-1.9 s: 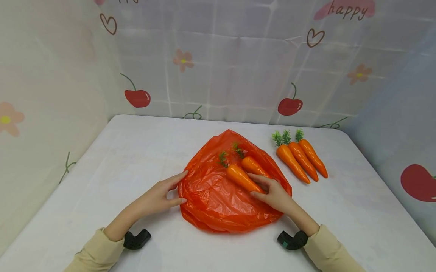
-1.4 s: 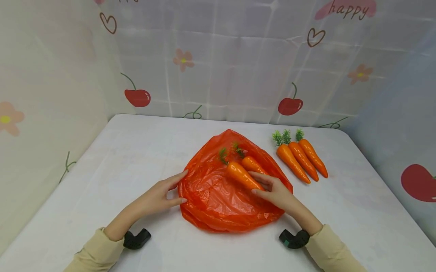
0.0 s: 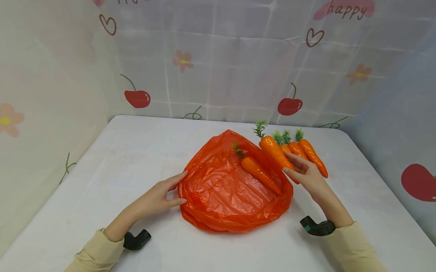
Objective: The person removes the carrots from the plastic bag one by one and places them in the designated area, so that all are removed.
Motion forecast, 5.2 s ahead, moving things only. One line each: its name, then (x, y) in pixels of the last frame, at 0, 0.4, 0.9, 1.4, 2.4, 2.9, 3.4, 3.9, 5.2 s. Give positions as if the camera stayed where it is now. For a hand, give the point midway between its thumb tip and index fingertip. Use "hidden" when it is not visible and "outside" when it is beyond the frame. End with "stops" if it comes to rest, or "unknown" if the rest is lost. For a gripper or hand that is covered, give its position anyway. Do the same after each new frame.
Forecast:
orange carrot with green top: (277, 155) (296, 150) (314, 149) (324, 149) (322, 152) (321, 152) (320, 151) (320, 151) hidden
right hand: (285, 160) (304, 155) (321, 151) (331, 151) (329, 154) (328, 154) (327, 154) (328, 154) (311, 144)

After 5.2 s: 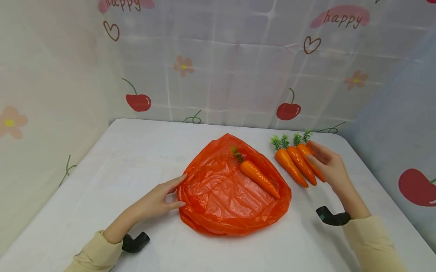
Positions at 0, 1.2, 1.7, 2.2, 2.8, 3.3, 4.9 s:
orange carrot with green top: (259, 178) (259, 178) (257, 176) (255, 177) (255, 177) (255, 178) (281, 155)
right hand: (309, 148) (262, 174) (261, 178) (260, 181) (262, 184) (264, 184) (289, 164)

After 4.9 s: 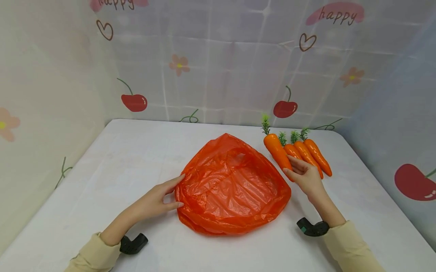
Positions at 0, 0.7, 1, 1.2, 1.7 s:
orange carrot with green top: (279, 153) (276, 161) (275, 162) stops
right hand: (287, 162) (285, 168) (285, 171) stops

